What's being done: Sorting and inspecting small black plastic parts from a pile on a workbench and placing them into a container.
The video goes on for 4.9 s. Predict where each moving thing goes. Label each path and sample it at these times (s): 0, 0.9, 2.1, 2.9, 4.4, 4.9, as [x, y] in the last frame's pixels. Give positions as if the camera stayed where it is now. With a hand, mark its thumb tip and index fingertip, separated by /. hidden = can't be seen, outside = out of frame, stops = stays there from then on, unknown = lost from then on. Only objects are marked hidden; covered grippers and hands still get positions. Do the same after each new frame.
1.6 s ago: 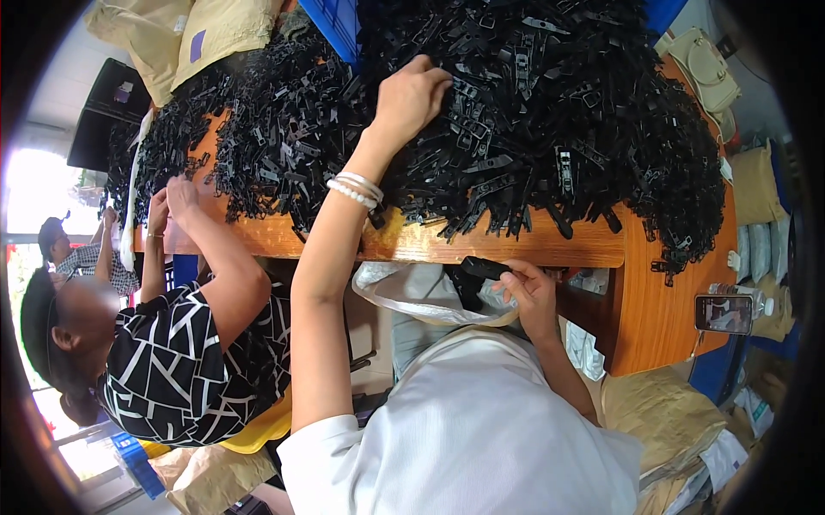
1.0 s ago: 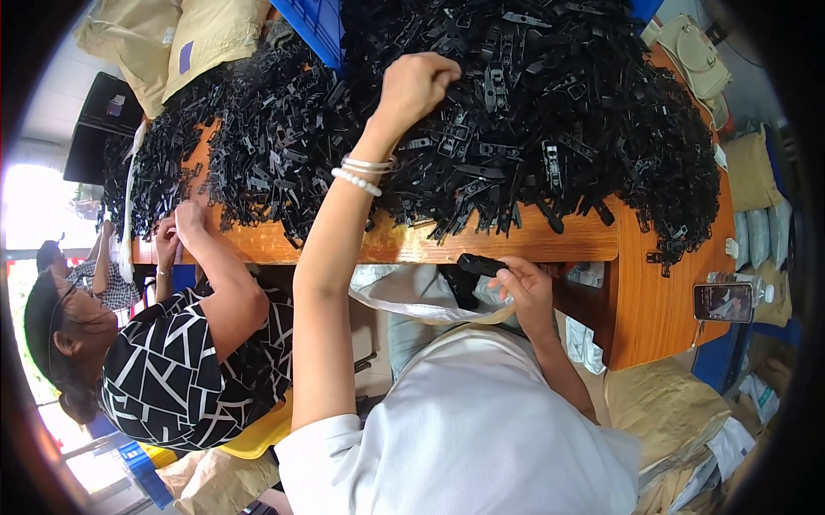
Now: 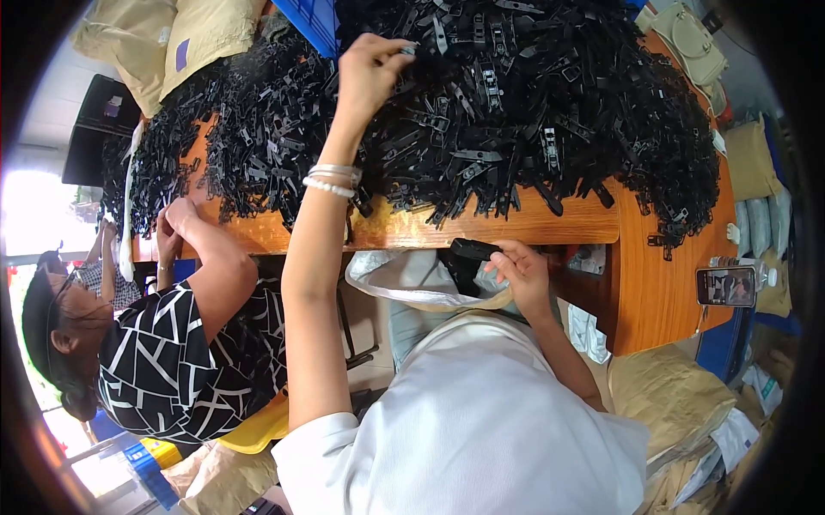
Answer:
black plastic clip assembly: [476, 250] [475, 232] hidden hidden hidden hidden
long black plastic clip plate: [405, 50] [455, 210] hidden hidden hidden hidden
black plastic clip body: hidden hidden [345, 224] [392, 221] [510, 245] [537, 216]
left hand: [403, 59]/[406, 46] [458, 228]/[465, 206] [358, 231]/[350, 234] [396, 229]/[385, 223] [474, 228]/[473, 212] [420, 145]/[424, 135]
right hand: [494, 257]/[489, 248] [487, 239]/[486, 216] [482, 272]/[473, 263] [645, 207]/[649, 203] [525, 256]/[524, 242] [562, 221]/[543, 219]

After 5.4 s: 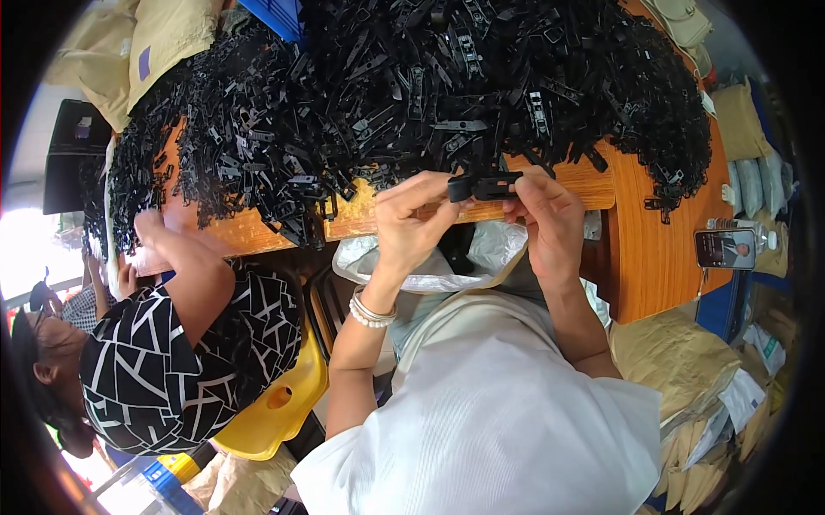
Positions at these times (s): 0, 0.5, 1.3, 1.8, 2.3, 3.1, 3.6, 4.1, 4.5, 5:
black plastic clip body: [496, 187] [498, 190] [475, 209] [495, 208] [479, 217] [465, 205] [463, 209] [468, 222] [487, 230] [469, 233]
curved black plastic clip cover: [460, 188] [464, 195] [449, 211] hidden hidden hidden hidden hidden hidden hidden
long black plastic clip plate: hidden hidden hidden hidden hidden hidden [295, 33] [471, 191] [480, 211] [463, 222]
left hand: [453, 199]/[463, 185] [462, 203]/[473, 196] [488, 217]/[485, 215] [394, 41]/[398, 34] [392, 45]/[397, 35] [368, 37]/[377, 25] [289, 31]/[303, 24] [455, 186]/[466, 169] [484, 242]/[480, 207] [478, 252]/[468, 218]
right hand: [526, 181]/[509, 191] [523, 187]/[511, 193] [489, 216]/[490, 195] [515, 212]/[508, 199] [500, 223]/[495, 208] [483, 209]/[477, 205] [482, 209]/[475, 207] [486, 232]/[482, 214] [503, 236]/[508, 216] [493, 230]/[489, 203]

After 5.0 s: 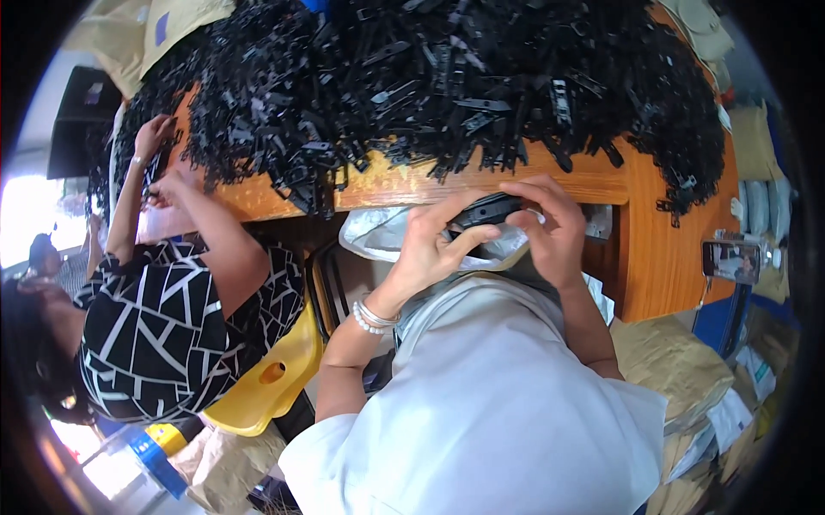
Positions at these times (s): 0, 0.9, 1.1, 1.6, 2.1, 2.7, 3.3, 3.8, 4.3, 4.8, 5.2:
black plastic clip body: hidden [325, 212] [356, 194] [410, 194] [444, 199] [456, 210] [488, 213] [489, 218] [529, 188] [526, 167] [513, 162]
small black buckle loop: hidden hidden hidden hidden hidden [666, 188] [589, 181] [510, 217] hidden hidden hidden
curved black plastic clip cover: hidden hidden hidden hidden hidden hidden hidden hidden hidden [474, 115] [493, 155]
left hand: [494, 234]/[487, 199] [322, 194]/[317, 193] [342, 193]/[345, 186] [410, 205]/[408, 176] [451, 209]/[438, 171] [466, 220]/[452, 179] [495, 228]/[483, 173] [499, 231]/[487, 175] [440, 96]/[437, 93] [461, 115]/[460, 118] [486, 148]/[495, 169]
right hand: [511, 213]/[509, 186] [503, 229]/[493, 220] [539, 213]/[535, 204] [667, 210]/[671, 199] [672, 183]/[675, 174] [661, 184]/[666, 181] [593, 191]/[603, 184] [508, 233]/[503, 219] [546, 199]/[542, 194] [542, 180]/[539, 169] [530, 173]/[531, 166]

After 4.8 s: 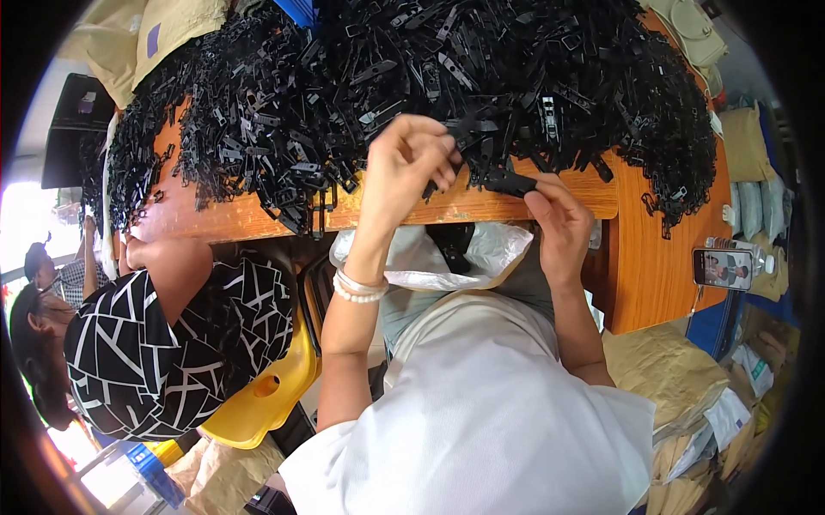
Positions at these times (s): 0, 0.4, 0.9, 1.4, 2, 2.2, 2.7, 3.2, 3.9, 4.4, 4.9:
black plastic clip body: [512, 184] [498, 180] [492, 192] [502, 198] [487, 194] [476, 188] [474, 209] [472, 216] hidden hidden hidden
curved black plastic clip cover: [458, 134] [477, 174] [469, 187] hidden hidden hidden hidden hidden hidden hidden hidden
long black plastic clip plate: hidden hidden hidden hidden hidden [430, 142] [463, 189] [468, 204] hidden hidden hidden
black plastic clip body: hidden hidden hidden hidden hidden hidden hidden hidden [432, 78] [413, 92] [493, 218]
small black buckle loop: hidden hidden hidden hidden hidden hidden hidden hidden hidden [649, 203] [518, 233]
left hand: [444, 134]/[443, 137] [471, 167]/[480, 187] [490, 182]/[488, 187] [410, 81]/[414, 65] [383, 106]/[386, 85] [404, 159]/[409, 138] [460, 229]/[453, 180] [458, 237]/[460, 195] [432, 91]/[415, 91] [415, 84]/[411, 89] [478, 222]/[484, 212]
right hand: [528, 197]/[525, 186] [516, 190]/[517, 184] [509, 203]/[508, 177] [521, 203]/[516, 186] [507, 202]/[502, 183] [499, 194]/[493, 174] [495, 212]/[494, 188] [486, 223]/[492, 185] [504, 240]/[496, 223] [649, 214]/[654, 209] [543, 221]/[541, 214]

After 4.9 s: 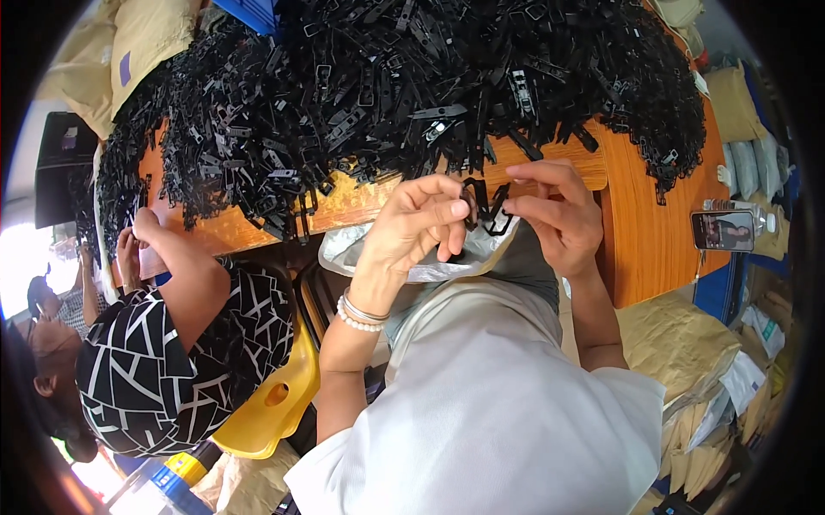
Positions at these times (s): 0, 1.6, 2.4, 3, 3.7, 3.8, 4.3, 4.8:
black plastic clip body: [470, 203] [511, 178] [465, 186] [456, 179] [488, 165] [487, 173] [490, 176] [459, 173]
long black plastic clip plate: hidden hidden hidden hidden hidden hidden [379, 36] [408, 153]
left hand: [456, 210]/[461, 198] [447, 138]/[447, 123] [429, 183]/[442, 168] [459, 191]/[465, 183] [421, 109]/[419, 104] [382, 65]/[386, 58] [382, 43]/[378, 31] [401, 150]/[400, 137]
right hand: [524, 200]/[520, 194] [523, 188]/[513, 184] [494, 179]/[483, 174] [487, 187]/[488, 180] [508, 175]/[499, 159] [510, 180]/[501, 162] [509, 185]/[501, 168] [484, 172]/[471, 152]

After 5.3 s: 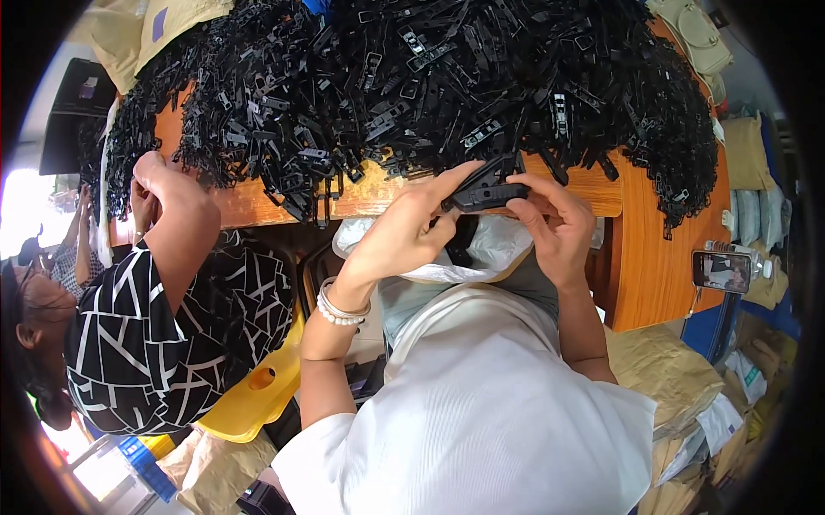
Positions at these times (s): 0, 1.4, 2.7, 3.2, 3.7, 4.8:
black plastic clip body: hidden [332, 210] [493, 216] [496, 225] [486, 225] [501, 180]
small black buckle loop: hidden hidden [569, 212] [514, 224] hidden hidden
left hand: [460, 218]/[476, 173] [332, 218]/[325, 219] [488, 236]/[489, 200] [490, 245]/[494, 208] [484, 239]/[487, 205] [470, 188]/[475, 185]
right hand: [512, 203]/[511, 178] [500, 244]/[493, 232] [580, 214]/[575, 200] [529, 222]/[522, 208] [515, 237]/[512, 215] [529, 182]/[519, 179]

